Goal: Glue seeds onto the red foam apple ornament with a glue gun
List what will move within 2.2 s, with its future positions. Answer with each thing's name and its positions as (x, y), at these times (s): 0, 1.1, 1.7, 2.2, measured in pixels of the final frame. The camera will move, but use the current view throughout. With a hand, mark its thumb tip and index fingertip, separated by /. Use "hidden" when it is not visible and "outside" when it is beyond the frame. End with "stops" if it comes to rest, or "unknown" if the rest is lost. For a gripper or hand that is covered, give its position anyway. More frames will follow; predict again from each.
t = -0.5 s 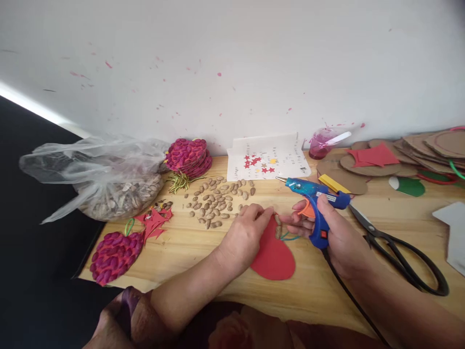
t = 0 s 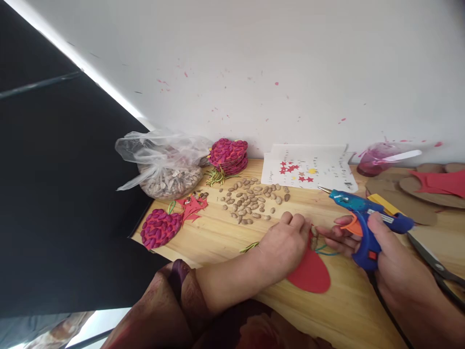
left hand: (303, 239)/(304, 232) (302, 217)/(308, 221) (304, 217)/(309, 223) (294, 221)/(313, 217)

